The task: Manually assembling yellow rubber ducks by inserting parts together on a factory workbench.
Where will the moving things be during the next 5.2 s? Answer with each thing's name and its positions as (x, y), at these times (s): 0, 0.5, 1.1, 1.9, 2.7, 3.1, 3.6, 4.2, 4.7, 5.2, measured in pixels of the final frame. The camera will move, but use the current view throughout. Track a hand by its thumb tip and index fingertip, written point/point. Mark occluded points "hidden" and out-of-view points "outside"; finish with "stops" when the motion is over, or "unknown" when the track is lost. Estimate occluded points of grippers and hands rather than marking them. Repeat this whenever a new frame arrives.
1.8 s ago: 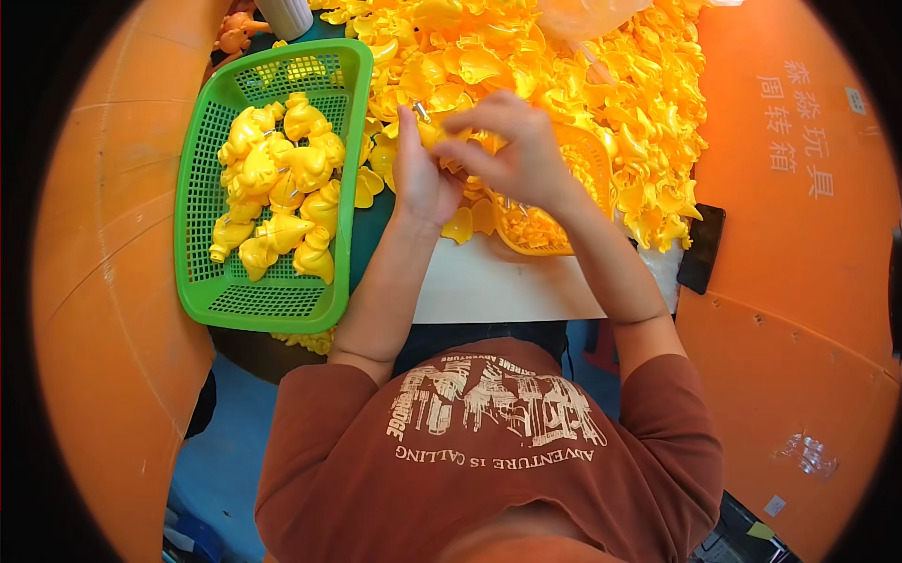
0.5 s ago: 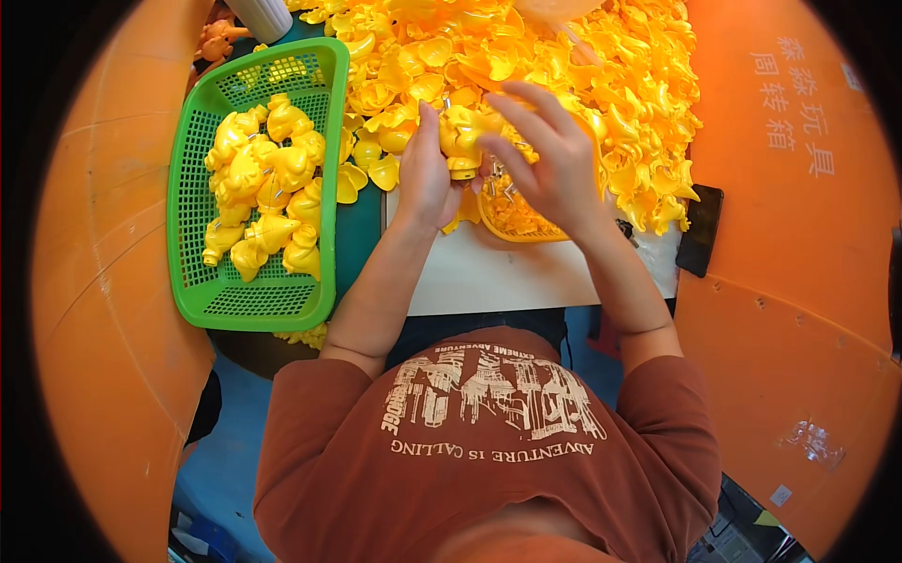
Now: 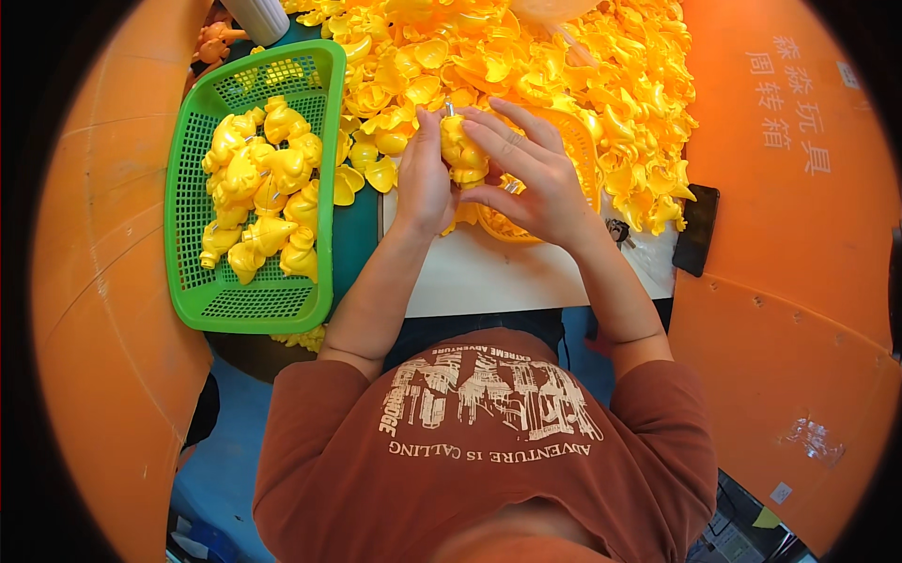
yellow plastic duck toy with metal pin: (462, 146) (477, 142) (487, 148) (482, 136) (469, 125) (450, 119) (261, 100) stops
yellow duck body half shell: hidden hidden hidden hidden hidden hidden hidden (448, 116) (472, 132) (481, 149)
left hand: (414, 110)/(468, 113) (467, 135)/(477, 115) (498, 163)/(484, 119) (458, 126)/(467, 116) (450, 123)/(455, 105) (439, 117)/(441, 115) (407, 104)/(425, 93) (455, 118)/(442, 103) (477, 132)/(468, 115) (484, 145)/(487, 135)
right hand: (472, 196)/(469, 124) (488, 177)/(501, 108) (518, 141)/(505, 116) (498, 148)/(498, 104) (482, 160)/(495, 110) (475, 141)/(484, 100) (609, 112)/(627, 99) (522, 125)/(520, 115) (523, 141)/(524, 123) (542, 138)/(543, 116)

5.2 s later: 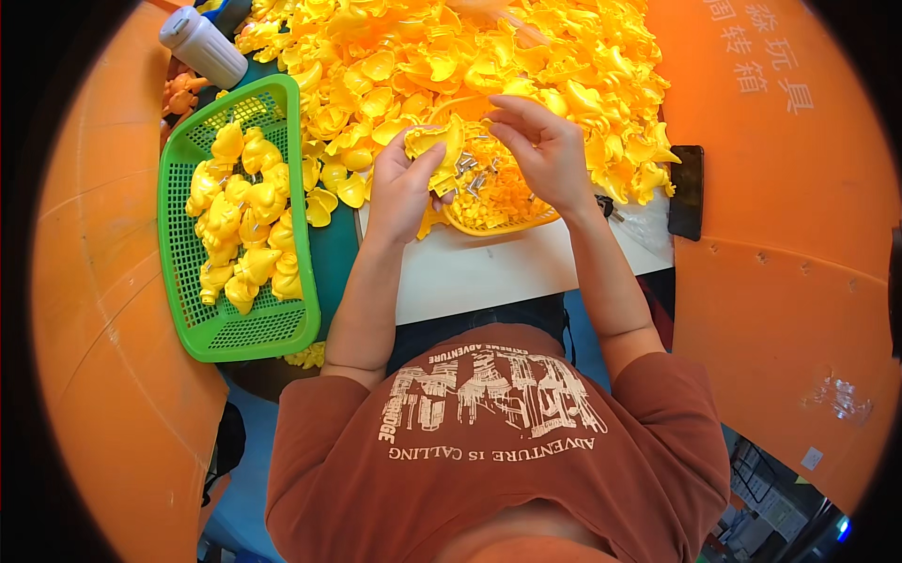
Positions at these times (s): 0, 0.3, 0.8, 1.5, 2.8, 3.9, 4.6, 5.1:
yellow duck body half shell: (440, 149) (449, 167) (451, 168) (409, 141) (442, 172) (394, 137) (409, 136) (394, 135)
small rounded yellow plastic piece: hidden hidden hidden hidden hidden (428, 142) (434, 139) (434, 124)
left hand: (441, 144)/(444, 134) (454, 153)/(461, 143) (457, 155)/(467, 148) (415, 127)/(422, 116) (451, 156)/(459, 139) (403, 126)/(390, 114) (357, 131)/(404, 107) (402, 124)/(394, 108)
right hand: (498, 126)/(495, 104) (471, 143)/(464, 129) (474, 146)/(463, 133) (471, 117)/(462, 104) (431, 136)/(433, 132) (430, 161)/(418, 122) (446, 149)/(441, 123) (430, 145)/(439, 98)

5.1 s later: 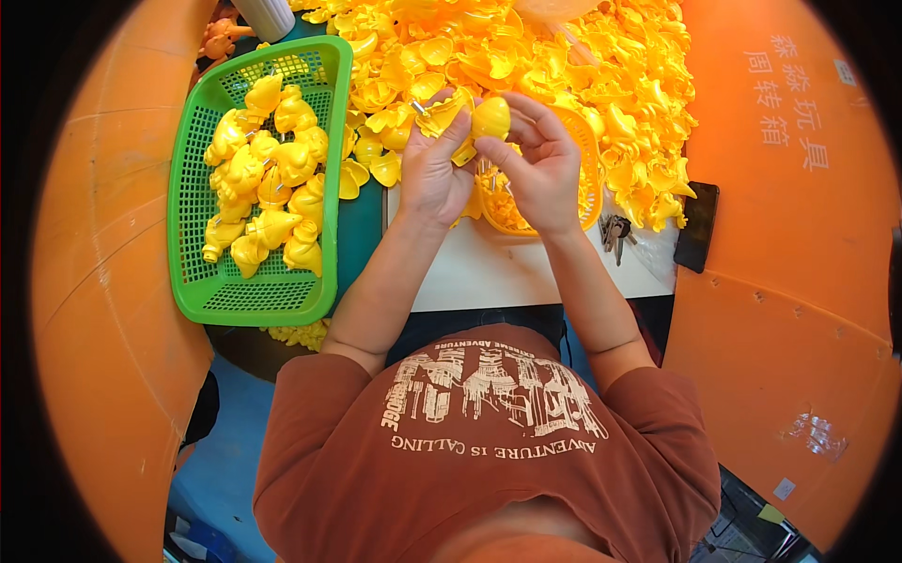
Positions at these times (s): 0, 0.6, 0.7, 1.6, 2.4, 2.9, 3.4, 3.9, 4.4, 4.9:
yellow duck body half shell: (445, 121) (472, 116) (473, 113) (476, 119) (459, 121) (486, 134) (485, 136) (483, 137) (489, 151) (492, 148)
small rounded yellow plastic piece: (490, 118) (457, 130) (461, 127) (458, 132) hidden hidden hidden hidden hidden hidden
matching yellow duck body half shell: hidden hidden hidden hidden (506, 87) (487, 138) (486, 140) (484, 139) (492, 151) (491, 150)
small metal pin: (419, 108) (443, 106) (441, 105) (448, 108) (438, 94) (471, 106) (469, 104) (466, 105) (485, 124) (472, 125)
left hand: (458, 112)/(448, 94) (419, 111)/(468, 92) (420, 110)/(469, 92) (433, 116)/(479, 102) (418, 100)/(449, 85) (442, 126)/(472, 104) (428, 124)/(470, 104) (447, 127)/(468, 106) (493, 156)/(484, 117) (488, 156)/(485, 116)
right hand: (483, 138)/(499, 94) (469, 145)/(473, 135) (474, 144)/(477, 134) (467, 153)/(473, 147) (549, 72)/(532, 61) (522, 120)/(522, 106) (529, 117)/(526, 106) (519, 111)/(518, 104) (519, 126)/(507, 96) (533, 132)/(519, 113)

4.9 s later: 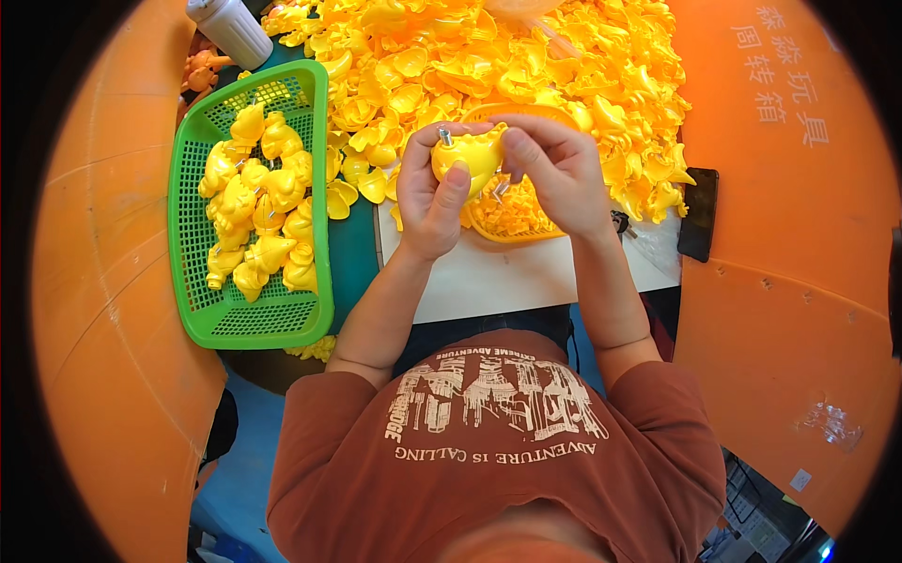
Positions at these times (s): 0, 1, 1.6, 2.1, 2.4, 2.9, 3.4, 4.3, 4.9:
yellow duck body half shell: (468, 158) (471, 146) (463, 130) (476, 136) (475, 131) (470, 134) (455, 129) (387, 110) (255, 232)
matching yellow duck body half shell: (468, 160) (471, 149) (463, 131) (476, 137) (475, 132) (473, 135) (455, 130) (387, 110) (255, 232)
small metal pin: (445, 137) (446, 133) (432, 111) (448, 118) (448, 107) (447, 109) (417, 115) hidden hidden
left hand: (462, 168)/(458, 126) (461, 158)/(458, 113) (424, 131)/(446, 106) (462, 144)/(455, 103) (467, 142)/(453, 99) (467, 148)/(449, 103) (439, 133)/(434, 107) (352, 131)/(365, 100) (467, 140)/(477, 122)
right hand: (509, 137)/(494, 118) (491, 150)/(491, 119) (469, 159)/(455, 139) (492, 142)/(478, 117) (493, 128)/(484, 112) (483, 166)/(479, 111) (469, 160)/(484, 99) (524, 95)/(537, 70) (508, 157)/(504, 101)

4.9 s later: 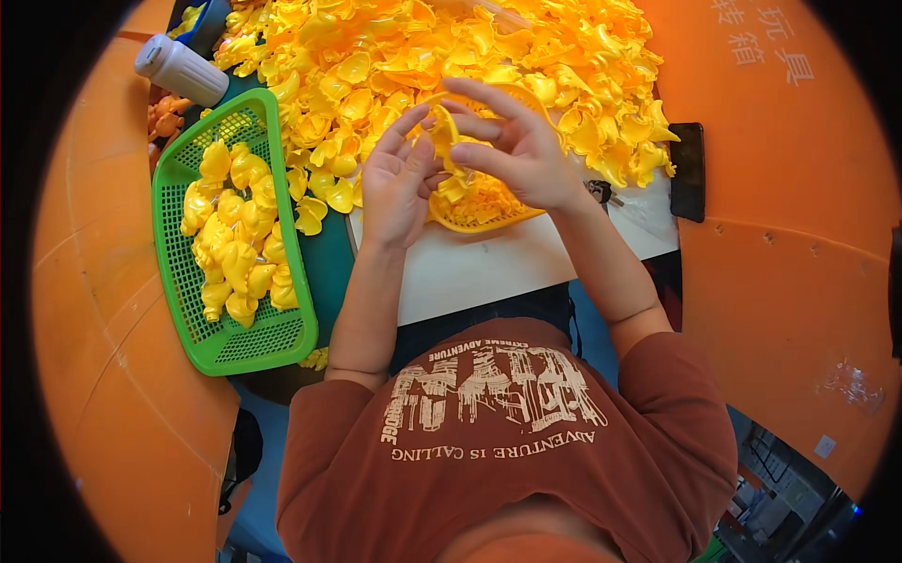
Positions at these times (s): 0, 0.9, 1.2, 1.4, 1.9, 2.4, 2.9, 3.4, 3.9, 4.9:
yellow duck body half shell: (447, 145) (440, 170) (441, 174) (447, 176) (377, 138) (429, 147) (427, 153) (442, 168) (333, 138) (409, 142)
small metal pin: hidden hidden hidden hidden hidden (456, 126) (433, 135) (360, 130) (301, 131) (379, 135)
left hand: (417, 139)/(428, 118) (442, 152)/(450, 138) (440, 158)/(449, 143) (444, 162)/(452, 145) (368, 128)/(371, 114) (420, 140)/(424, 125) (427, 147)/(431, 131) (438, 155)/(446, 135) (320, 132)/(321, 121) (430, 138)/(412, 119)
right hand: (460, 148)/(448, 92) (462, 147)/(449, 140) (468, 145)/(454, 137) (464, 154)/(456, 146) (468, 153)/(457, 141) (465, 129)/(462, 123) (436, 147)/(432, 129) (428, 136)/(425, 123) (400, 126)/(380, 119) (450, 154)/(450, 122)

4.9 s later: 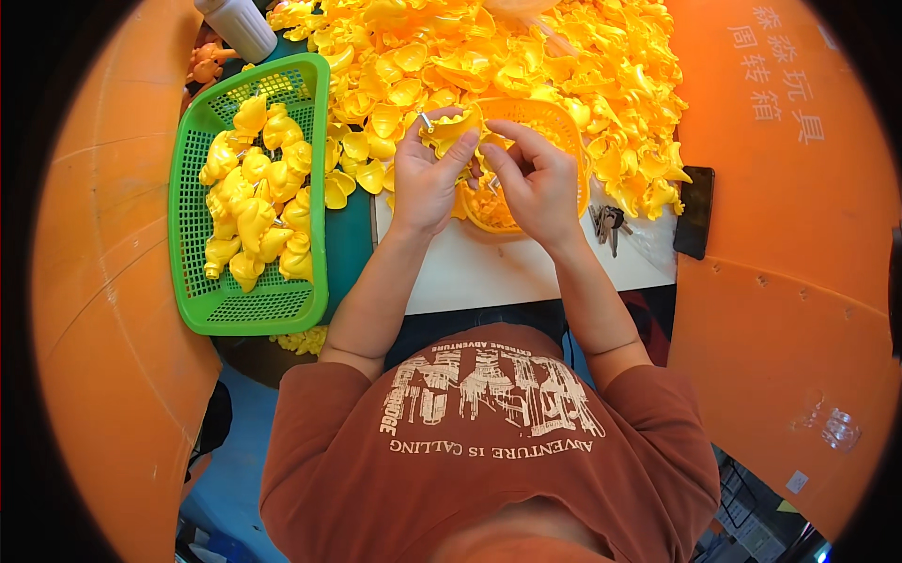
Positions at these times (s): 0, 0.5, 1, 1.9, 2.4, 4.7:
yellow duck body half shell: (452, 135) (457, 141) (454, 155) (466, 135) (467, 133) (425, 140)
small rounded yellow plastic piece: (492, 145) (500, 143) (486, 151) (457, 150) (459, 148) hidden
small metal pin: (426, 122) (436, 122) (442, 124) (448, 124) (450, 122) (400, 113)
left hand: (475, 135)/(458, 114) (477, 136)/(467, 120) (416, 116)/(469, 115) (420, 122)/(462, 110) (421, 120)/(464, 107) (391, 119)/(419, 102)
right hand: (488, 154)/(493, 125) (505, 177)/(510, 162) (490, 170)/(498, 149) (471, 168)/(475, 151) (472, 163)/(476, 148) (655, 186)/(630, 162)

